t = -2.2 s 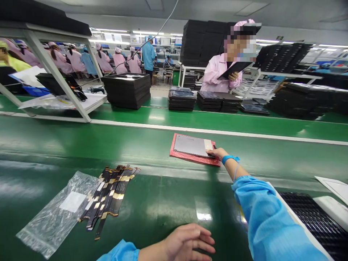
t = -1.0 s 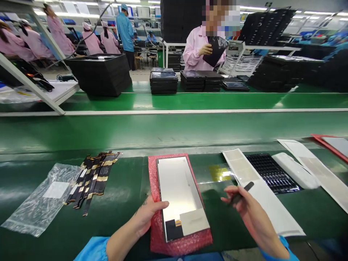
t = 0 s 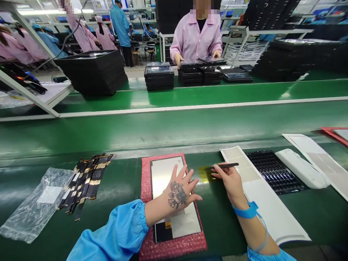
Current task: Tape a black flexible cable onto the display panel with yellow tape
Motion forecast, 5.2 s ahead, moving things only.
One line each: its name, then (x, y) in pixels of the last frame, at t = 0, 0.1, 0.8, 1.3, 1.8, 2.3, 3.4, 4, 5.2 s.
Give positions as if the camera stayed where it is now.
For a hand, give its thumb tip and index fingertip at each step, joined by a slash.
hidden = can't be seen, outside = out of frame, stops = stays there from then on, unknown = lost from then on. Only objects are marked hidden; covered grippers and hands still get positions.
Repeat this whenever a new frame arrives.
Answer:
black flexible cable: hidden hidden hidden (86, 175) (84, 175) (168, 192) stops
black tweezers: (223, 166) (224, 167) (223, 171) (222, 176) (218, 186) (175, 204) (174, 207) stops
left hand: (202, 199)/(197, 180) (205, 202)/(199, 181) (100, 182)/(96, 185) (90, 183)/(87, 190) (88, 187)/(90, 190) (165, 206)/(166, 211) (162, 234)/(168, 230) (161, 234)/(168, 229) (163, 240)/(169, 225)
right hand: (214, 165)/(218, 165) (213, 165)/(218, 165) (220, 167)/(215, 171) (219, 171)/(216, 176) (209, 180)/(207, 180) (165, 212)/(173, 214) (170, 214)/(173, 218) stops

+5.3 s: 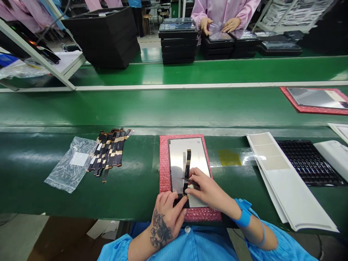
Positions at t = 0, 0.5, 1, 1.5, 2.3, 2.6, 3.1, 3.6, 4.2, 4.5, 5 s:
black tweezers: (191, 182) (247, 152) (244, 149) (245, 148) (250, 184) (212, 198) (210, 197) (209, 197) (209, 197) (209, 197) (218, 203)
piece of yellow tape: hidden hidden hidden (223, 152) (222, 180) (187, 198) stops
left hand: (182, 208)/(186, 197) (181, 205)/(189, 197) (223, 177)/(222, 158) (222, 177)/(221, 159) (198, 173)/(201, 159) (174, 201)/(179, 188) (176, 201)/(180, 189) (175, 201)/(181, 189) (179, 208)/(186, 199) stops
right hand: (187, 188)/(189, 188) (240, 147)/(233, 154) (236, 147)/(239, 148) (235, 147)/(237, 149) (238, 181)/(244, 180) (203, 196)/(208, 194) (201, 195)/(207, 194) (201, 195)/(207, 194) (201, 195)/(207, 195) (201, 195)/(206, 196) (209, 198)/(213, 197)

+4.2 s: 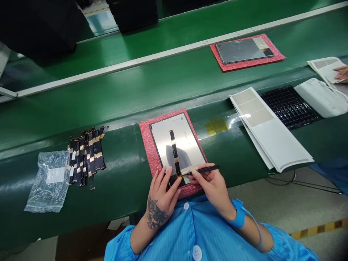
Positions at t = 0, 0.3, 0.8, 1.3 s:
black tweezers: (201, 170) (201, 170) (210, 173) (208, 172)
right hand: (193, 171)/(200, 169) (193, 172)/(199, 169) (200, 171)/(205, 169) (199, 173)/(201, 168)

